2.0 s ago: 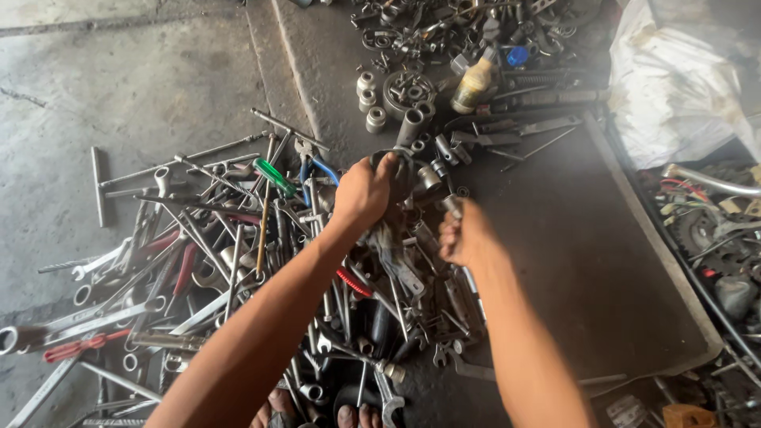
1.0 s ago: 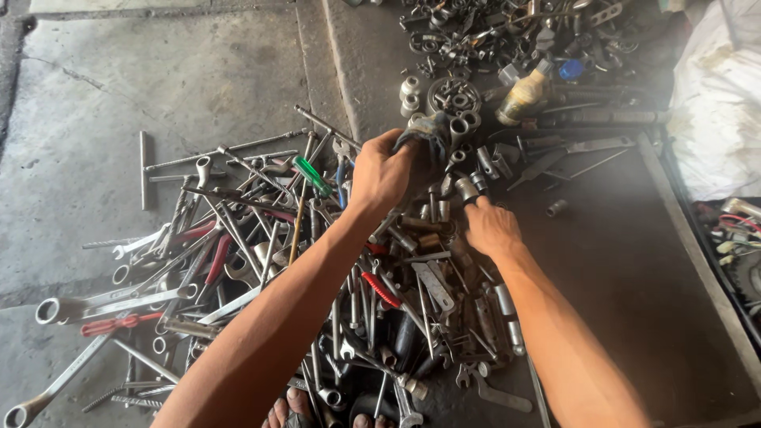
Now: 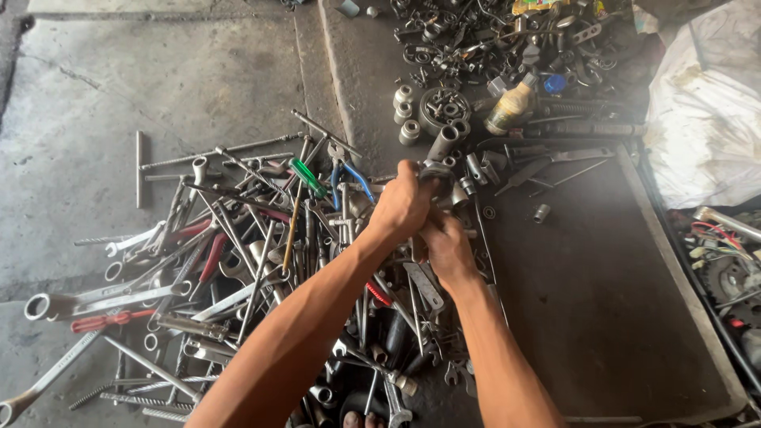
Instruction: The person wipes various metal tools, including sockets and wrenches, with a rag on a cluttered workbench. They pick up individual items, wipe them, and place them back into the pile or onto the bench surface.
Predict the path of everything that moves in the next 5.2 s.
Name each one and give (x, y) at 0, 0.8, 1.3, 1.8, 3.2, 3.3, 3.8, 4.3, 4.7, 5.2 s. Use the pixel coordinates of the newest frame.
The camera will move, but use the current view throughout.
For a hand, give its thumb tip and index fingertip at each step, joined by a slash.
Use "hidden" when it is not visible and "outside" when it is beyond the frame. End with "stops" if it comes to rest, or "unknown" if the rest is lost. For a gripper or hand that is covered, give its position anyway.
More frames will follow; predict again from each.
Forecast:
dirty gray rag: (433, 190) (427, 249) (447, 237) (451, 221) (407, 205) (369, 190) (364, 186) (368, 182) (402, 165) (396, 210)
flat steel wrench: (435, 214) hidden hidden hidden (403, 248) (383, 263) (519, 177) (534, 164) stops
straight steel bar tool: hidden hidden hidden hidden hidden hidden hidden hidden (446, 202) (456, 221)
left hand: (432, 178)/(414, 170) (434, 226)/(436, 213) (432, 237)/(434, 223) (440, 220)/(436, 211) (385, 195)/(387, 203) (356, 174)/(363, 182) (357, 179)/(369, 185) (359, 165)/(372, 163) (382, 152)/(375, 132) (405, 146)/(397, 150)
right hand: (422, 219)/(414, 231) (449, 226)/(438, 233) (472, 212)/(460, 232) (491, 220)/(476, 241) (399, 263)/(403, 279) (392, 283)/(393, 301) (504, 197)/(493, 202) (412, 231)/(407, 211) (465, 203)/(468, 202) (458, 224)/(475, 217)

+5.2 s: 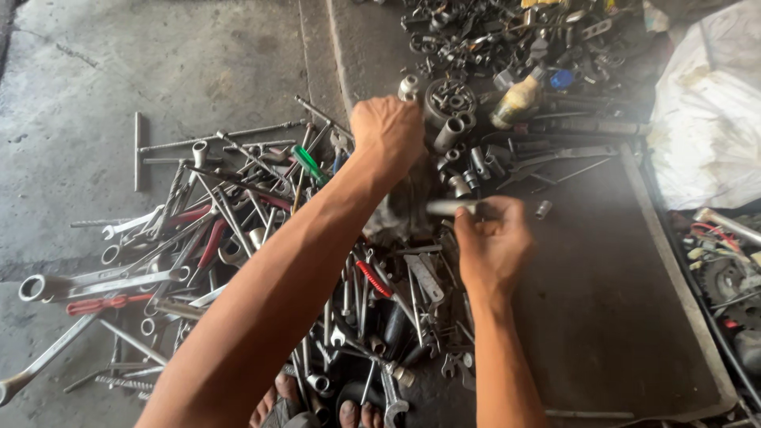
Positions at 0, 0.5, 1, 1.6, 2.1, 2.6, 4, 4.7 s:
dirty gray rag: (402, 196) (450, 236) (454, 209) (445, 221) (433, 237) (411, 251) (420, 243) (426, 245)
straight steel bar tool: (461, 209) (467, 190) (473, 171) (470, 176) (449, 188) hidden hidden (442, 219)
left hand: (413, 132)/(405, 135) (537, 181)/(489, 157) (458, 179)/(425, 190) (465, 161)/(433, 178) (436, 203)/(413, 220) (424, 215)/(416, 221) (427, 180)/(408, 207) (420, 204)/(413, 207)
right hand: (464, 212)/(481, 206) (489, 166)/(474, 156) (483, 170)/(465, 170) (479, 177)/(461, 177) (447, 203)/(447, 228) (448, 211)/(453, 232) (455, 225)/(448, 228) (467, 217)/(445, 219)

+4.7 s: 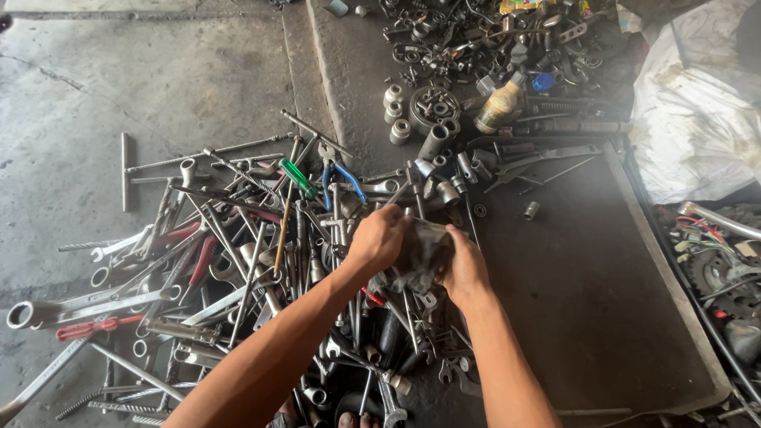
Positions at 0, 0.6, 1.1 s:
dirty gray rag: (416, 256) (417, 259) (404, 239)
straight steel bar tool: (430, 228) (440, 232) (467, 239)
left hand: (407, 215)/(401, 218) (413, 212)/(408, 209) (377, 183)/(369, 185)
right hand: (455, 225)/(434, 228) (441, 231)/(426, 234) (493, 227)/(480, 233)

